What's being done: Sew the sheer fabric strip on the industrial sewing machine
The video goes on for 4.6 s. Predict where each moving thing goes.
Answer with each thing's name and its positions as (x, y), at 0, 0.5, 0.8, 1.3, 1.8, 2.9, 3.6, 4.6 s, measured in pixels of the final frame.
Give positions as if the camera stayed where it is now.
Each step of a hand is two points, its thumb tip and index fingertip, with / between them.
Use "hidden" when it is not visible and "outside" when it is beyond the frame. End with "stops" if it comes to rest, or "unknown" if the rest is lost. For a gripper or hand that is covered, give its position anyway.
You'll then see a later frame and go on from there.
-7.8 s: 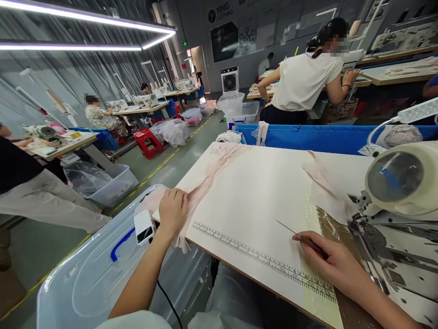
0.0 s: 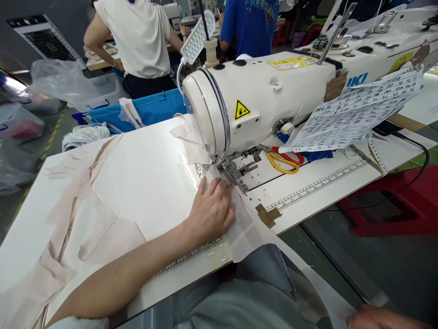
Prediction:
wooden-handled awl: hidden hidden hidden (307, 259) (289, 233) (285, 255) (293, 256) (258, 209)
long sheer pale pink fabric strip: (248, 228) (247, 216) (243, 210) (241, 202) (240, 201) (240, 208) (239, 207) (233, 197)
left hand: (233, 204)/(233, 187) (233, 203)/(231, 187) (235, 203)/(231, 188) (233, 202)/(231, 186) (219, 191)/(224, 179) (228, 194)/(228, 182) (230, 198)/(230, 184) (221, 174)/(218, 179)

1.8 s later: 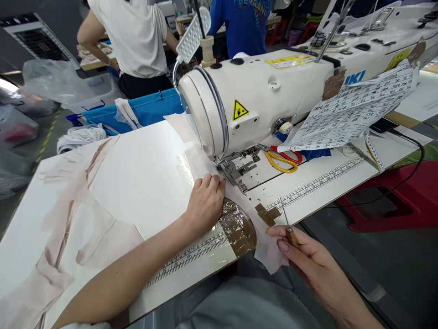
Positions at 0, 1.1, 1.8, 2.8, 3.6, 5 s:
wooden-handled awl: (289, 233) (286, 255) (293, 256) (258, 210) (237, 187) (236, 183)
long sheer pale pink fabric strip: (240, 201) (240, 208) (239, 207) (233, 198) (227, 195) (229, 194)
left hand: (218, 191)/(223, 180) (227, 194)/(228, 182) (229, 198)/(229, 184) (220, 175)/(217, 179) (221, 174)/(218, 177) (223, 173)/(220, 176)
right hand: (278, 239)/(266, 233) (277, 254)/(264, 256) (284, 258)/(271, 252) (264, 216)/(254, 208) (245, 194)/(237, 186) (242, 194)/(236, 187)

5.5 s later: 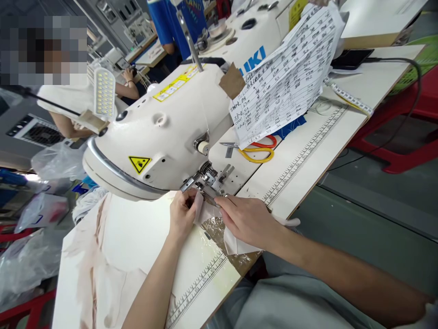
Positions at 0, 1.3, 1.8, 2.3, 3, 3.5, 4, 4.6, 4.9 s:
wooden-handled awl: (215, 200) hidden (306, 262) (276, 248) (252, 224) (241, 219) (230, 214) (223, 209) (222, 211)
long sheer pale pink fabric strip: (212, 214) (245, 225) (247, 233) (244, 241) (230, 220) (229, 224) (226, 225) (226, 228) (224, 231)
left hand: (199, 194)/(198, 198) (205, 211)/(208, 199) (203, 217)/(210, 200) (200, 217)/(209, 200) (200, 209)/(209, 200) (199, 210)/(208, 199) (198, 211)/(205, 199) (202, 211)/(204, 197) (202, 211)/(203, 195)

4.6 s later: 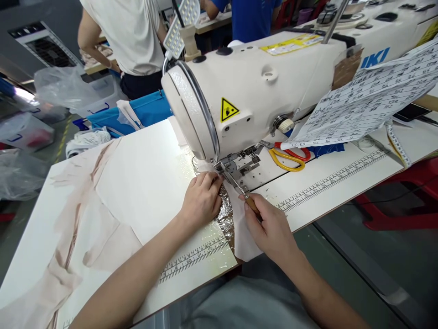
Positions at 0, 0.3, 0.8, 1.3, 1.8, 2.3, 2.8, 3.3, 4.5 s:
wooden-handled awl: (246, 196) (245, 198) (223, 254) (240, 192) (237, 191) (236, 189) (234, 187) (235, 185) (275, 236)
long sheer pale pink fabric strip: (240, 215) (237, 217) (221, 214) (230, 211) (228, 210) (226, 209) (227, 210) (227, 207) (249, 227)
left hand: (217, 191)/(223, 179) (217, 191)/(222, 177) (219, 176)/(219, 179) (216, 175)/(218, 178) (215, 174)/(217, 179) (217, 173)/(217, 177) (214, 176)/(216, 175) (219, 173)/(214, 178) (217, 196)/(229, 182)
right hand: (248, 205)/(240, 199) (248, 207)/(240, 200) (233, 256)/(216, 245) (246, 198)/(239, 189) (243, 196)/(237, 188) (242, 196)/(236, 187) (241, 196)/(236, 185) (242, 196)/(236, 185) (287, 245)/(271, 235)

